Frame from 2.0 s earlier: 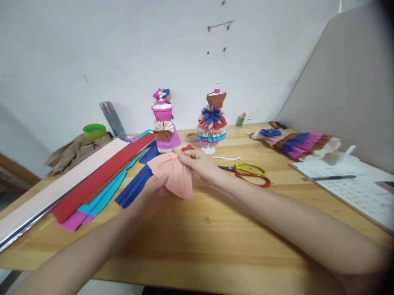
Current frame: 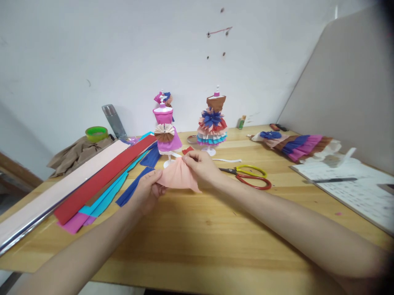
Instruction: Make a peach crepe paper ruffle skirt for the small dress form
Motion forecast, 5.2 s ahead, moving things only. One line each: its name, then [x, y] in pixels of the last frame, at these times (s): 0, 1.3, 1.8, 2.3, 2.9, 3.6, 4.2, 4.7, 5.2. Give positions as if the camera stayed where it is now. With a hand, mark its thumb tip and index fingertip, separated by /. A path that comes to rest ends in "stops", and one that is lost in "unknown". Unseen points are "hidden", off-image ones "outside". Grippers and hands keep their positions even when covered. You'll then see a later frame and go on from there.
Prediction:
peach crepe paper ruffle skirt: [178, 175] [174, 173] [173, 174] [183, 179] [183, 199] [184, 192] [186, 176] [182, 167] [173, 163]
red and yellow handled scissors: [245, 175] [245, 175] [245, 175] [245, 175] [245, 175] [245, 175] [246, 175] [244, 177] [238, 162]
left hand: [166, 169]/[162, 179] [186, 194]/[189, 187] [190, 193]/[186, 197] [156, 167]/[156, 164] [170, 178]/[159, 193] [168, 176]/[162, 189] [171, 176]/[178, 190] [174, 183]/[184, 192] [176, 185]/[176, 196]
right hand: [182, 157]/[191, 165] [181, 158]/[181, 165] [180, 158]/[183, 166] [181, 160]/[190, 167] [180, 163]/[185, 183] [190, 147]/[180, 159] [233, 171]/[231, 171] [251, 178]/[249, 178] [237, 174]/[235, 162]

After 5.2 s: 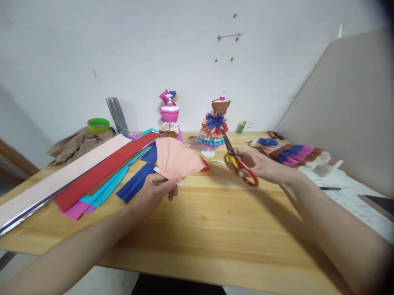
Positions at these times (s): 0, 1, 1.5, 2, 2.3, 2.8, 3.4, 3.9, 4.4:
peach crepe paper ruffle skirt: [176, 160] [165, 158] [164, 157] [175, 160] [178, 162] stops
red and yellow handled scissors: [237, 164] [211, 193] [213, 193] [212, 200] [215, 200] [214, 199] stops
left hand: [178, 180]/[177, 191] [170, 168]/[173, 176] [171, 179]/[175, 185] [174, 182]/[180, 191] [178, 184]/[182, 193] [179, 184]/[182, 192] [178, 182]/[182, 190] [177, 182]/[181, 190] [175, 181]/[177, 192]
right hand: [236, 175]/[234, 163] [200, 198]/[198, 182] [201, 194]/[187, 182] [194, 206]/[185, 189] [196, 202]/[188, 191] [195, 200]/[192, 196] [193, 200]/[190, 195] [193, 199]/[193, 199] [194, 197]/[197, 202]

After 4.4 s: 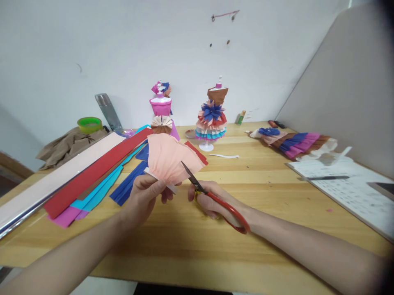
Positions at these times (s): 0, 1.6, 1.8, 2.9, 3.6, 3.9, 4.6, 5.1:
peach crepe paper ruffle skirt: [171, 159] [177, 163] stops

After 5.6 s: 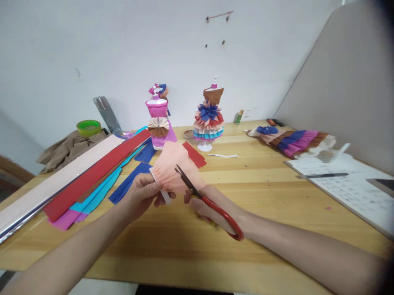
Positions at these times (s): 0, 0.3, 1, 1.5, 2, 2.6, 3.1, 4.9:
left hand: [162, 184]/[167, 195] [164, 186]/[170, 198] [165, 186]/[170, 196] [168, 187]/[171, 195] [169, 189]/[172, 195] stops

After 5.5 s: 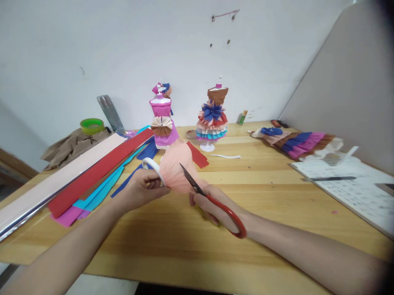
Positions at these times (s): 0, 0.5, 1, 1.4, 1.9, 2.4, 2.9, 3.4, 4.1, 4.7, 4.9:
peach crepe paper ruffle skirt: [177, 168] [175, 168] [177, 167] [167, 152] [171, 163] [175, 167] [180, 170] [183, 174] stops
red and yellow handled scissors: [208, 200] [207, 201] [208, 201] [210, 206] [222, 192] [215, 194] [213, 194] [213, 195] stops
left hand: [173, 191]/[168, 191] [170, 184]/[171, 187] [169, 188]/[169, 191] [162, 173]/[163, 169] [152, 161]/[158, 177] [163, 170]/[157, 184] [167, 180]/[167, 182] [171, 186]/[167, 187] [169, 182]/[168, 184] stops
right hand: [185, 195]/[194, 207] [187, 198]/[194, 210] [190, 198]/[191, 208] [192, 201]/[196, 218] [213, 190]/[210, 207] [199, 194]/[202, 203] [193, 193]/[197, 203] [191, 198]/[195, 204] [191, 195]/[198, 205] stops

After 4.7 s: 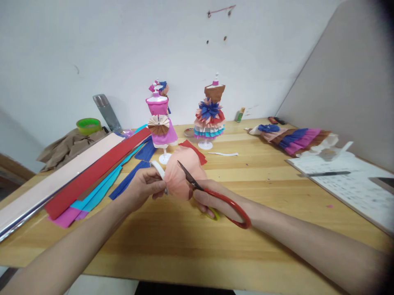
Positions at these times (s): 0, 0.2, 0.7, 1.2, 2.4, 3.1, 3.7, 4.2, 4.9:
peach crepe paper ruffle skirt: [182, 174] [181, 174] [181, 174] [178, 171] [180, 177] [181, 177] [177, 178] [178, 181] [172, 191]
left hand: [168, 183]/[167, 184] [169, 183]/[168, 184] [167, 181]/[167, 184] [164, 177]/[163, 182] [167, 185]/[166, 189] [167, 186]/[165, 190] [164, 183]/[165, 186] [165, 188]/[165, 191] [161, 190]/[163, 193]

